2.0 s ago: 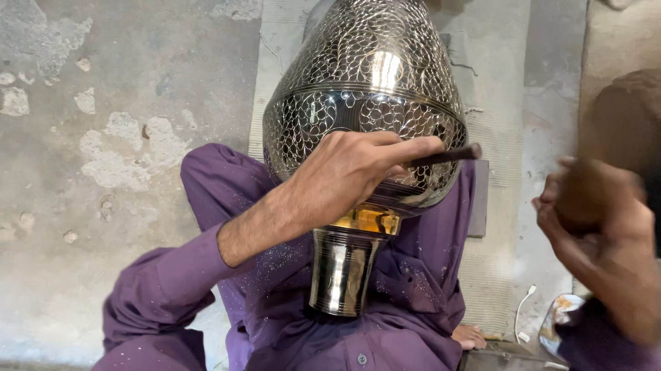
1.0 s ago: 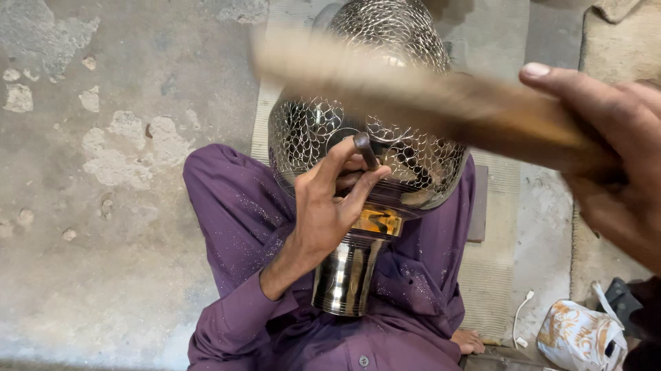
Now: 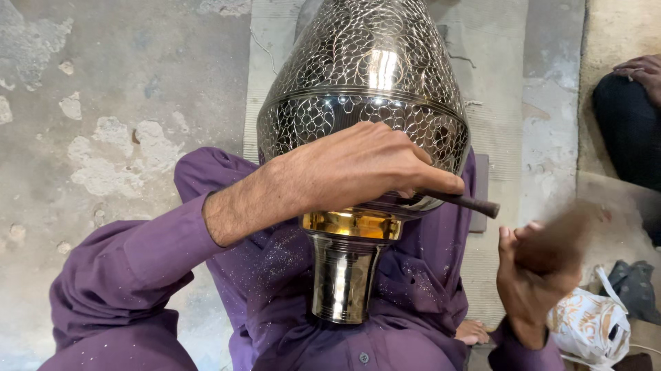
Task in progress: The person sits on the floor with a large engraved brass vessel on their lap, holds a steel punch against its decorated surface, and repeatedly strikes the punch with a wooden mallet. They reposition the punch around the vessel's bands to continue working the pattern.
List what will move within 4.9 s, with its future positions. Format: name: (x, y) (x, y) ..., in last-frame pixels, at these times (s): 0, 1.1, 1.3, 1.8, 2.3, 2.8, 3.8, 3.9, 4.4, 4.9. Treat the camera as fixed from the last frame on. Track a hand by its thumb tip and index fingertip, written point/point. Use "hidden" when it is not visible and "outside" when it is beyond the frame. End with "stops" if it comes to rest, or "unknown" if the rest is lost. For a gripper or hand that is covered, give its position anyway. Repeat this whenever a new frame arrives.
steel punch: (462, 201) (468, 188) (462, 203) (459, 211) (452, 166) (418, 122) (439, 156) (447, 172) (451, 189) (433, 154)
wooden mallet: (553, 239) (528, 219) (473, 195) (570, 275) (526, 182) (588, 118) (510, 119) (478, 149) (580, 233) (612, 171)
left hand: (411, 181)/(460, 181) (421, 188)/(470, 169) (428, 190)/(473, 184) (417, 183)/(469, 188) (408, 162)/(451, 149) (390, 150)/(411, 108) (402, 175)/(437, 145) (396, 185)/(435, 166) (400, 172)/(449, 165) (394, 169)/(424, 139)
right hand: (507, 232)/(524, 224) (477, 234)/(508, 229) (467, 234)/(493, 212) (493, 240)/(531, 236) (525, 214)/(559, 192) (573, 140)/(585, 109) (542, 189)/(560, 133) (517, 208)/(522, 155) (515, 222)/(548, 210) (552, 196)/(578, 176)

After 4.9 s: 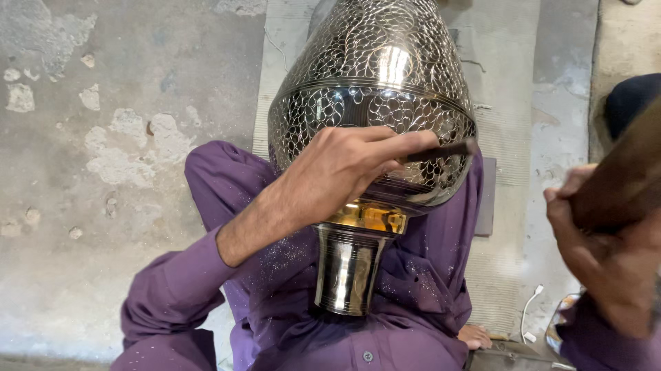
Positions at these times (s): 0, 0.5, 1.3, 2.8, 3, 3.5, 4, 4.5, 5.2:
steel punch: (439, 153) (405, 134) (357, 154) (460, 177) (463, 194) (472, 185) (384, 106) (392, 109) (355, 138)
wooden mallet: (620, 175) (590, 80) (377, 108) (551, 177) (534, 199) (541, 200) (504, 110) outside (376, 78)
left hand: (399, 167)/(430, 136) (386, 161)/(398, 120) (372, 169)/(353, 139) (409, 173)/(460, 158) (399, 176)/(459, 174) (412, 180)/(457, 165) (391, 144)/(382, 94) (389, 143)/(390, 96) (375, 152)/(353, 123)
right hand: (558, 199)/(585, 179) (589, 143)/(562, 96) (561, 140)/(495, 67) (545, 215)/(574, 206) (531, 214)/(556, 203) (525, 213)/(560, 203) (550, 153)/(547, 95) (591, 62)/outside (500, 54)/outside

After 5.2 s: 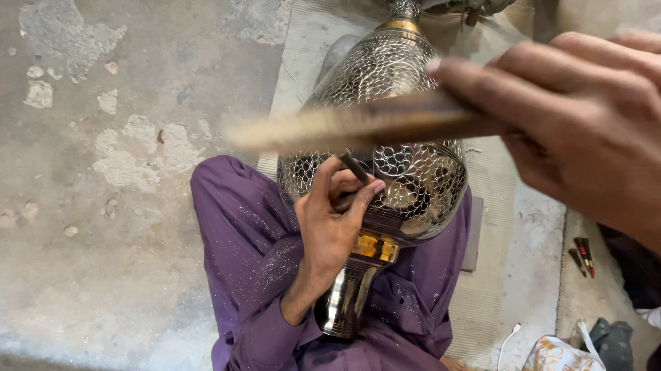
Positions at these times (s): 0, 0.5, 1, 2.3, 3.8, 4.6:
steel punch: (356, 169) (363, 153) (362, 155) (439, 191) (434, 161) (410, 145)
wooden mallet: (382, 122) (449, 109) (383, 56) (470, 175) (491, 172) (543, 129)
left hand: (374, 184)/(357, 156) (379, 175)/(362, 142) (379, 179)/(363, 147) (405, 206)/(450, 186) (406, 186)/(435, 153) (390, 165)/(405, 137)
right hand: (490, 115)/(444, 65) (531, 100)/(482, 68) (520, 99)/(459, 55) (525, 211)/(520, 171) (522, 217)/(530, 165) (547, 166)/(553, 120)

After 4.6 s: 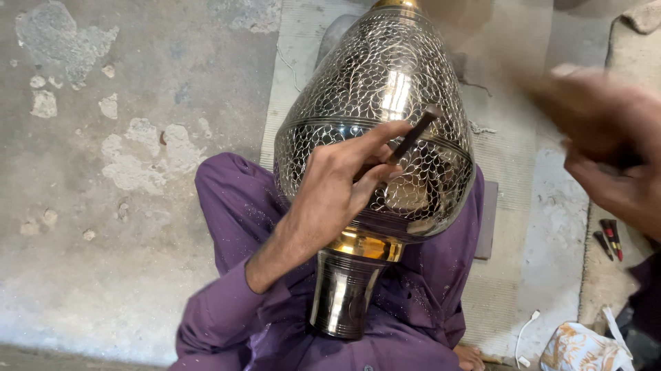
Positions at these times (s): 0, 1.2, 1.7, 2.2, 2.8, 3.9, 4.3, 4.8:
steel punch: (412, 136) (364, 136) (381, 138) (384, 141) (410, 147) (448, 206) (445, 155) (447, 171)
wooden mallet: (563, 108) (469, 34) (459, 58) (488, 83) (517, 115) (535, 232) (532, 181) (602, 173)
left hand: (391, 159)/(406, 128) (383, 167)/(366, 134) (392, 175)/(380, 135) (390, 175)/(383, 133) (390, 180)/(405, 136) (398, 187)/(442, 194) (411, 186)/(445, 145) (410, 186)/(450, 162)
right hand: (567, 149)/(574, 98) (547, 97)/(515, 22) (541, 103)/(505, 25) (576, 133)/(543, 68) (570, 163)/(566, 101) (522, 232)/(562, 222) (523, 216)/(558, 185) (540, 208)/(588, 178)

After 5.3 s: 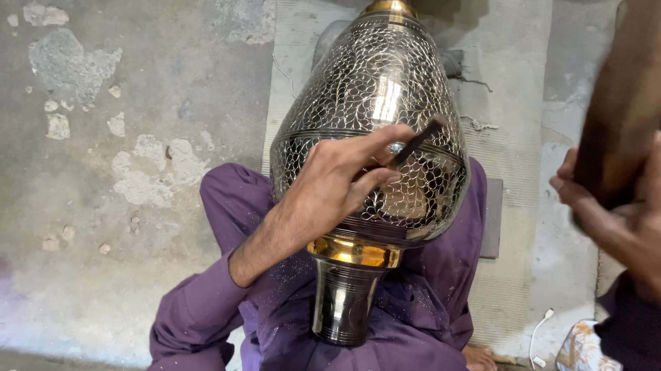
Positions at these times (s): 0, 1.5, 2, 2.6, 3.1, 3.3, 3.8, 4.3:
steel punch: (416, 142) (364, 143) (410, 144) (354, 133) (365, 136) (359, 136) (348, 137) (355, 134)
wooden mallet: (620, 108) (462, 50) (539, 81) (479, 125) (509, 20) (406, 40) (374, 30) (381, 18)
left hand: (393, 170)/(415, 131) (382, 173)/(364, 138) (397, 176)/(407, 135) (369, 164)/(352, 125) (374, 169)/(360, 127) (373, 169)/(358, 128) (371, 167)/(349, 134) (374, 165)/(355, 130)
right hand: (560, 176)/(606, 125) (562, 107)/(509, 34) (595, 163)/(578, 90) (550, 153)/(521, 102) (556, 88)/outside (544, 76)/(466, 4) (507, 77)/(451, 4) (519, 70)/outside

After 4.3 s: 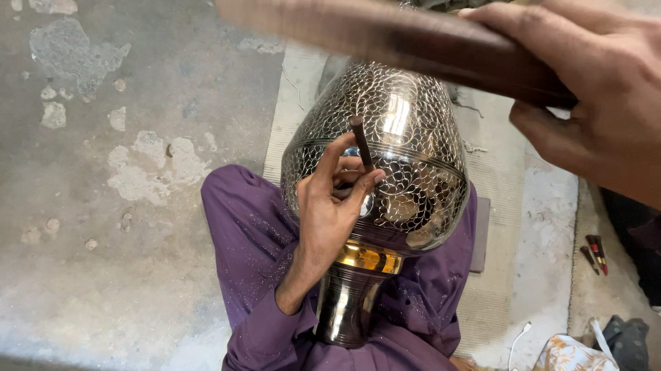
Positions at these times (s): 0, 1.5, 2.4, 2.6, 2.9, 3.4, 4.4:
steel punch: (362, 145) (436, 194) (379, 149) (371, 153) (358, 161) (361, 158) (411, 156)
wooden mallet: (403, 43) (503, 209) (541, 70) (441, 88) (382, 70) (414, 97) (524, 94)
left hand: (378, 176)/(363, 142) (399, 204)/(440, 187) (386, 181)/(379, 140) (379, 179)/(373, 145) (379, 186)/(360, 153) (382, 182)/(363, 148) (395, 182)/(409, 145)
right hand: (520, 100)/(471, 31) (515, 238)/(537, 213) (554, 144)/(549, 68) (556, 126)/(494, 60) (503, 123)/(451, 51) (523, 128)/(471, 62) (557, 173)/(565, 97)

